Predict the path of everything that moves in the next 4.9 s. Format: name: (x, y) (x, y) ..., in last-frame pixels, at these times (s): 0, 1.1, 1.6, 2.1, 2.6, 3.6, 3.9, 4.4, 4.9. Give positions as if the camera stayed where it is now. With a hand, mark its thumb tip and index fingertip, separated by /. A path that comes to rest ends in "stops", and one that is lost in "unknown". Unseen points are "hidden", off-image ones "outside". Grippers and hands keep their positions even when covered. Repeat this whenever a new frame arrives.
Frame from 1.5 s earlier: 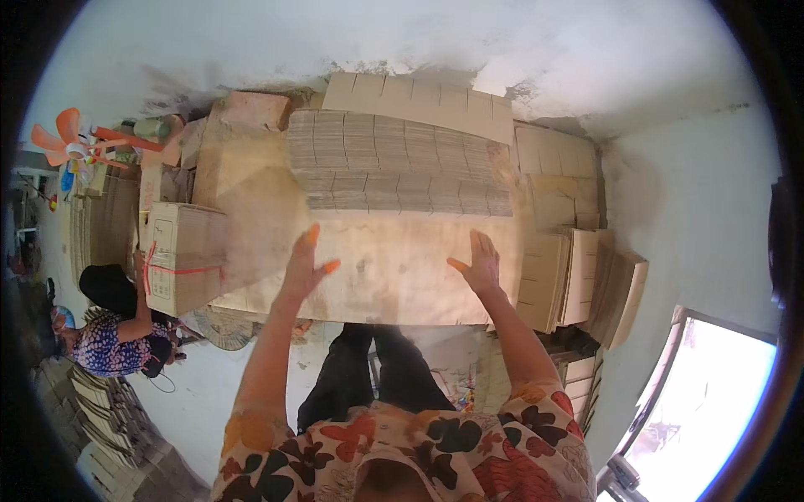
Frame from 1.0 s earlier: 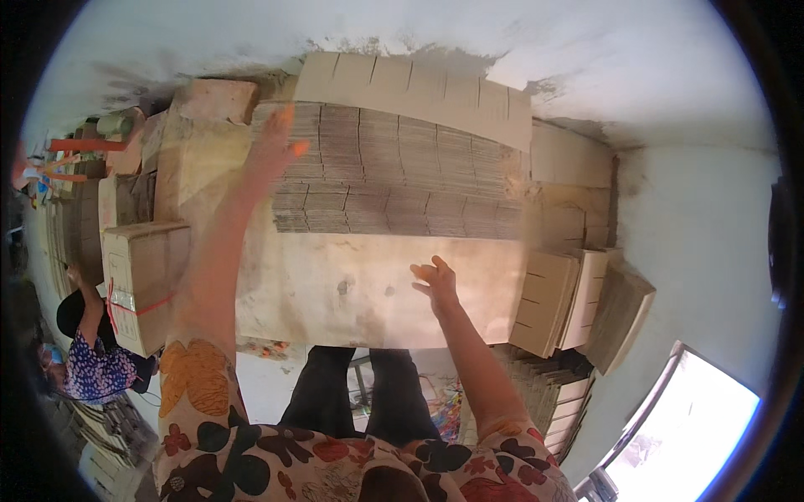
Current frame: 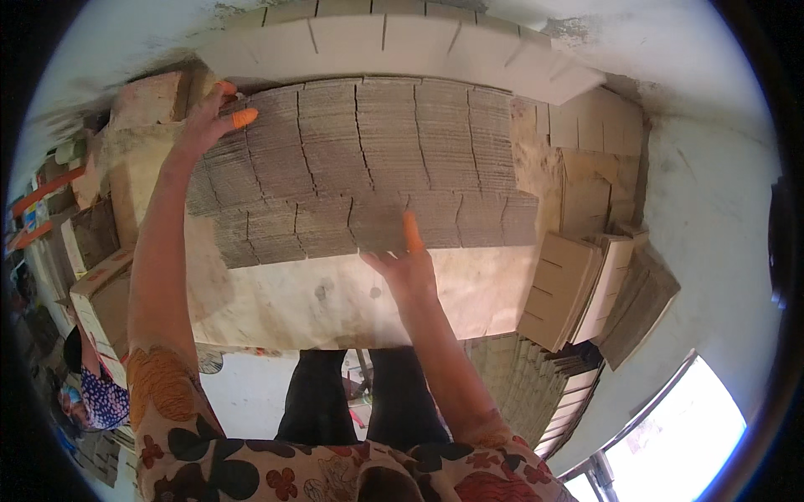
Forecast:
large stack of slotted cardboard strips: (364, 163) (366, 261) (369, 258) (359, 218) (347, 220) stops
long slotted cardboard strip: (389, 48) (389, 48) (389, 48) (389, 48) (389, 48) (359, 157) (361, 155) (356, 154) (353, 155)
thick bundle of slotted cardboard strips: (389, 9) (389, 9) (389, 9) (389, 9) (389, 9) (389, 9) (389, 9) (389, 9) (363, 60)
left hand: (247, 112)/(236, 91) (364, 236)/(340, 208) (376, 216)/(355, 177) (378, 186)/(353, 152) (379, 188)/(353, 154) (390, 175)/(364, 144) stops
right hand: (411, 221)/(393, 218) (401, 315)/(391, 304) (391, 321)/(382, 311) (387, 367)/(379, 357) (442, 101)/(431, 74) (457, 82)/(457, 63) (446, 65)/(446, 54) (444, 118)/(431, 99) (409, 45)/(423, 3)

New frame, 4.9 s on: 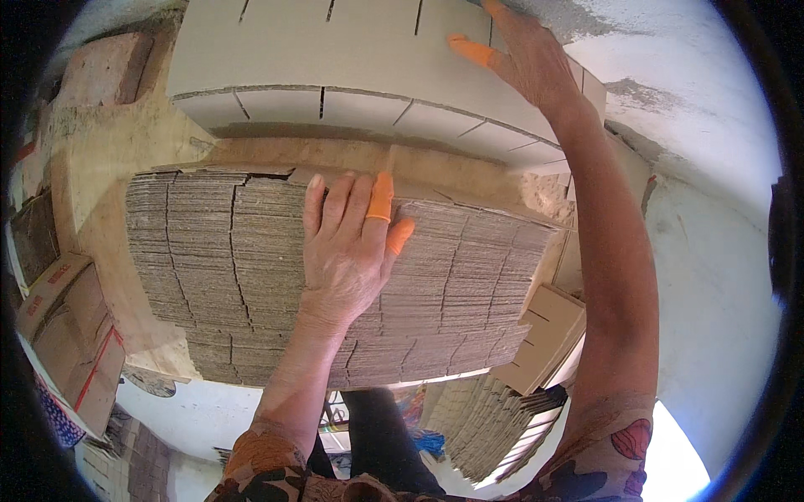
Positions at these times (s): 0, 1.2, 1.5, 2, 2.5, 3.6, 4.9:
thin bundle of slotted cardboard strips: (364, 115) (353, 135) (364, 151) (369, 162) (367, 161) (367, 163) (353, 152)
thick bundle of slotted cardboard strips: (392, 53) (406, 59) (406, 59) (404, 63) (395, 66) (371, 72) (339, 78)
left hand: (409, 227)/(387, 177) (411, 230)/(385, 181) (423, 210)/(375, 153) (426, 214)/(377, 151) (427, 214)/(378, 152) (420, 211)/(379, 150) (406, 204)/(379, 157)
right hand: (466, 50)/(495, 2) (408, 179)/(409, 132) (412, 171)/(402, 147) (590, 105)/(586, 111) (594, 103)/(566, 103) (577, 87)/(546, 76) (385, 152)/(387, 49)

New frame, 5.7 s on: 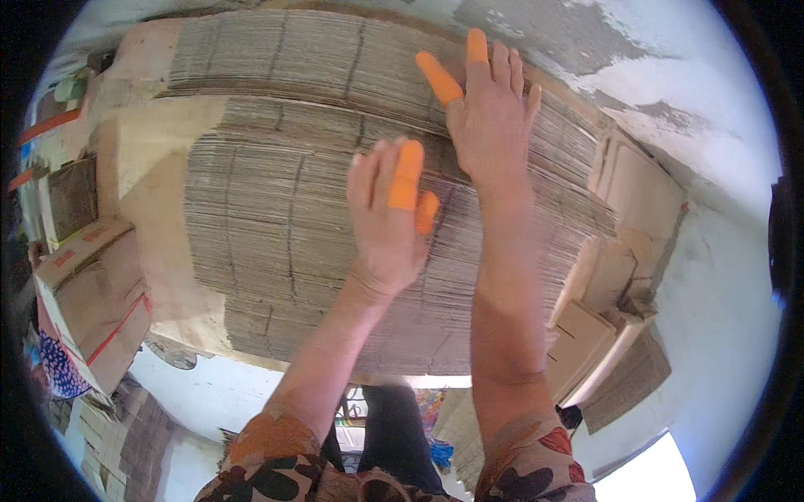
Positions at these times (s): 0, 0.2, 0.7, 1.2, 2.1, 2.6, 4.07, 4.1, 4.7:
thick bundle of slotted cardboard strips: (377, 69) (381, 80) (374, 79) (376, 87) (380, 94) (395, 83) stops
pinkish brick: (148, 53) (148, 53) (148, 53) (148, 53) (147, 67) (149, 85) (165, 154) (167, 153) (144, 180)
left hand: (427, 199)/(413, 146) (383, 199)/(344, 139) (166, 73)/(181, 59) (140, 87)/(136, 59) (155, 91)/(161, 44) (126, 113)/(136, 56) (180, 192)/(147, 147) (182, 189)/(148, 143) (178, 205)/(139, 162)
right hand: (449, 78)/(482, 43) (429, 85)/(476, 56) (431, 81)/(469, 56) (457, 91)/(472, 59) (444, 85)/(475, 62) (471, 96)/(485, 65) stops

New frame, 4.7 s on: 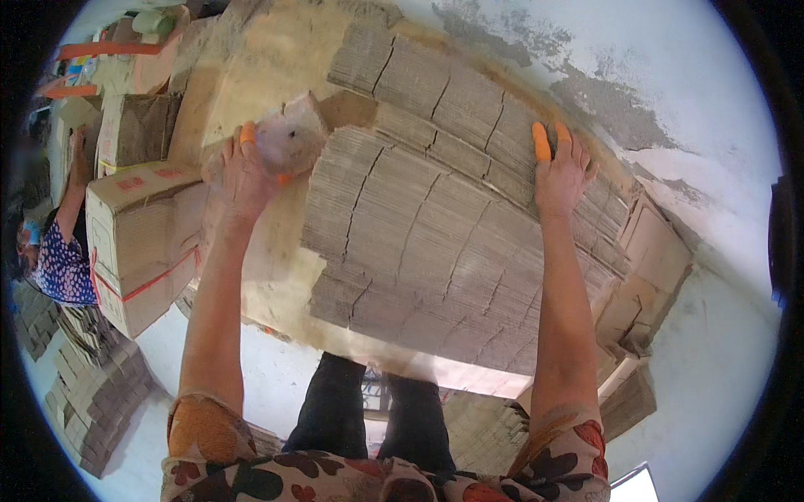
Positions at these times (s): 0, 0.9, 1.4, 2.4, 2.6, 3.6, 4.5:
pinkish brick: (286, 138) (269, 169) (404, 75) (582, 121) (591, 120) (542, 105) (549, 101)
left hand: (276, 172)/(251, 120) (252, 195)/(238, 156) (262, 115)/(258, 40) (514, 93)/(539, 73) (530, 94)/(544, 69) (467, 32)/(452, 28) (470, 29)/(456, 19)
right hand: (546, 149)/(561, 127) (526, 131)/(554, 127) (531, 129)/(558, 130) (542, 130)/(556, 136) (544, 132)/(558, 136) (574, 112)/(579, 113) (572, 134)/(585, 110)

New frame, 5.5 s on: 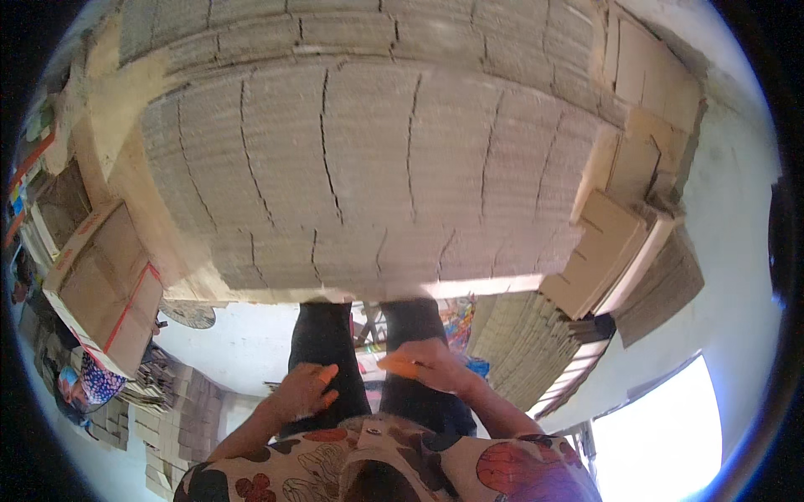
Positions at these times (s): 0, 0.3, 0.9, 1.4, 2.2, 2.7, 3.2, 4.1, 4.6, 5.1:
bundle of long slotted cardboard strips: hidden hidden hidden hidden (409, 289) (409, 289) (409, 289) (422, 244) (438, 297) (477, 166)
left hand: (333, 394)/(333, 369) (333, 325)/(325, 301) (371, 312)/(371, 302) (366, 300)/(371, 289) (363, 286)/(369, 276) (360, 305)/(350, 294) (394, 308)/(395, 309) (444, 239)/(462, 228) (429, 304)/(452, 297) (485, 194)/(556, 210)
right hand: (393, 371)/(388, 356) (416, 295)/(427, 281) (414, 262)/(418, 257) (424, 268)/(424, 257) (440, 262)/(446, 252) (485, 337)/(493, 327) (499, 334)/(505, 329) (456, 274)/(470, 256) (445, 275)/(456, 262) (430, 292)/(437, 283)

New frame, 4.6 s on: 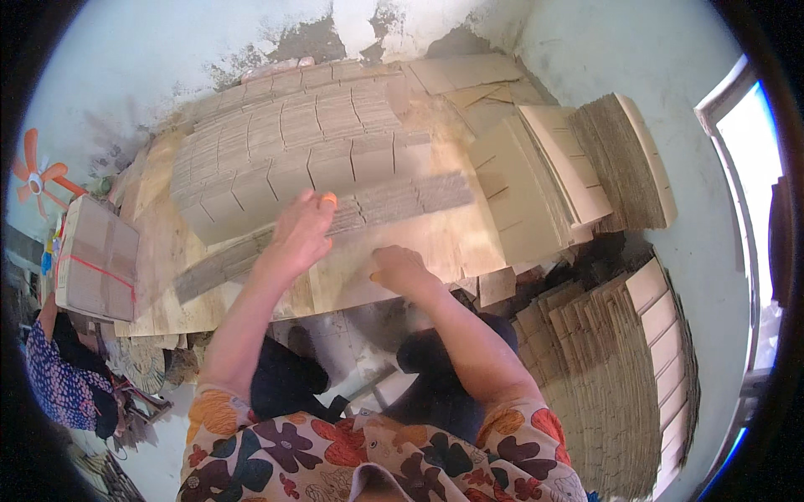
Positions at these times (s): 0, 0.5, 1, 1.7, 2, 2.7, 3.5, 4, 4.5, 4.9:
bundle of long slotted cardboard strips: (324, 221) (284, 91) (291, 121) (286, 119) (286, 119) (285, 125) (285, 113) stops
short slotted cardboard sheet: (515, 188) (515, 188) (515, 188) (515, 188) (515, 188) (515, 188) (519, 191) (520, 151) (450, 130) (444, 133)
left hand: (321, 237)/(329, 206) (289, 95)/(301, 71) (296, 133)/(308, 103) (320, 195)/(318, 167) (319, 193)/(309, 173) (169, 182)/(173, 190) (322, 177)/(314, 156) (361, 170)/(359, 152) (367, 158)/(369, 151) (368, 158)/(366, 155)
right hand: (373, 274)/(381, 263) (364, 299)/(366, 284) (370, 293)/(374, 281) (515, 223)/(556, 202) (527, 231)/(556, 201) (534, 233)/(556, 200) (545, 229)/(564, 211) (552, 197)/(569, 183) (470, 202)/(500, 165) (462, 207)/(487, 171)

